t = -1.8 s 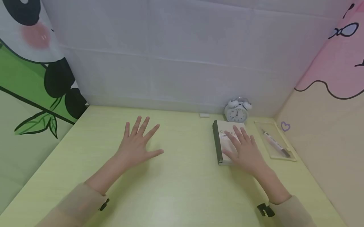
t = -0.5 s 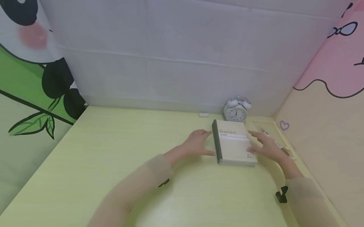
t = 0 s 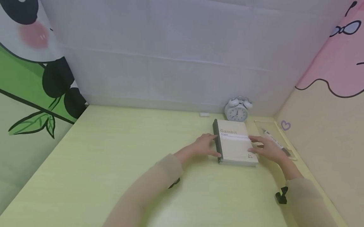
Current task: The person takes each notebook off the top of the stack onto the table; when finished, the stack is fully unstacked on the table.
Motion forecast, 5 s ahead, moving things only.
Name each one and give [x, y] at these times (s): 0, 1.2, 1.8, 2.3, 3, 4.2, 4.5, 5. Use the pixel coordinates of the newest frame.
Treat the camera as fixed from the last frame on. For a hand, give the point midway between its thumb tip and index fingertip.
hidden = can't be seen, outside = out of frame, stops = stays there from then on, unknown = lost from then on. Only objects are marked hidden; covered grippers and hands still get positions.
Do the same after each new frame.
beige Gambit notebook: [234, 141] [239, 130] [229, 119] [210, 119] [199, 134] [197, 142] stops
left hand: [213, 144] [215, 131] [204, 120] [188, 119] [180, 134] [177, 142] [179, 139] [196, 140]
right hand: [243, 143] [248, 132] [240, 121] [222, 122] [209, 135] [205, 144] [208, 140] [225, 137]

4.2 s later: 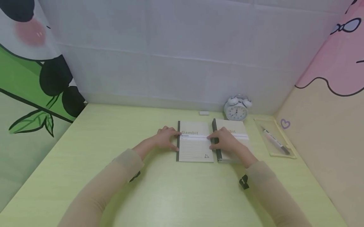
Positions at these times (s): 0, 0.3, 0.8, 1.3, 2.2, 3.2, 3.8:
beige Gambit notebook: [234, 140] [234, 140] [234, 140] [234, 140] [236, 140] [228, 131] [217, 120]
left hand: [175, 141] [177, 138] [194, 139] [207, 138] [214, 140] [206, 127] [194, 115]
right hand: [204, 143] [207, 139] [224, 135] [240, 136] [242, 140] [240, 128] [230, 120]

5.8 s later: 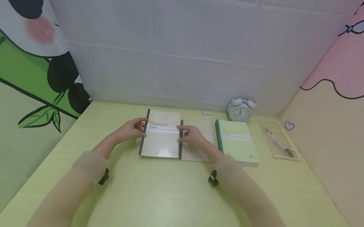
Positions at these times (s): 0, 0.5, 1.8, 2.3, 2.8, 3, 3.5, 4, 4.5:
left hand: [143, 127] [143, 131] [159, 121] [178, 125] [198, 134] [205, 137] [213, 141] [216, 143] [216, 142]
right hand: [172, 134] [171, 137] [191, 129] [214, 130] [239, 129] [242, 132] [245, 138] stops

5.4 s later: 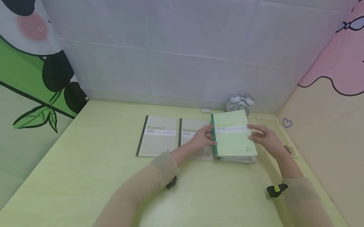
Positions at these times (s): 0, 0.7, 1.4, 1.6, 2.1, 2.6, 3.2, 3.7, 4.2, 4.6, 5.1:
green Gambit notebook: [233, 133] [227, 124] [213, 114] [209, 112] [192, 108] [169, 112] [144, 118] [131, 122] [126, 127] [123, 130] [121, 132]
left hand: [211, 134] [205, 124] [191, 113] [186, 111] [169, 107] [147, 110] [126, 115] [114, 119] [111, 125] [108, 126] [106, 129]
right hand: [242, 131] [238, 123] [228, 122] [224, 119] [207, 115] [183, 120] [156, 125] [143, 127] [138, 134] [134, 136] [135, 136]

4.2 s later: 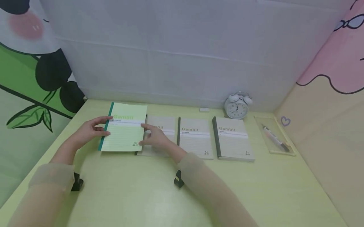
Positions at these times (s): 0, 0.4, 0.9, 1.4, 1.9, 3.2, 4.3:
green Gambit notebook: [123, 127] [120, 129] stops
left hand: [107, 124] [105, 126] [103, 129] [110, 123] [127, 116] [194, 123] [213, 134]
right hand: [135, 133] [131, 136] [132, 136] [140, 130] [161, 124] [232, 124] [241, 135]

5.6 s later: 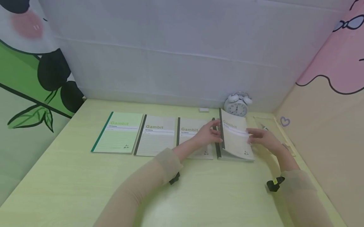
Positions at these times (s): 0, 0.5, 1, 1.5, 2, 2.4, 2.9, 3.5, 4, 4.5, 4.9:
beige Gambit notebook: [235, 134] [235, 129] [229, 122] [218, 117] [203, 116] [186, 116] [160, 126] [132, 154] [119, 176] [105, 187] [98, 186]
left hand: [216, 129] [212, 126] [204, 121] [193, 114] [177, 112] [161, 111] [139, 116] [116, 133] [108, 153] [98, 161] [92, 159]
right hand: [242, 134] [244, 125] [240, 119] [230, 116] [217, 114] [201, 115] [176, 121] [149, 145] [138, 166] [126, 175] [119, 173]

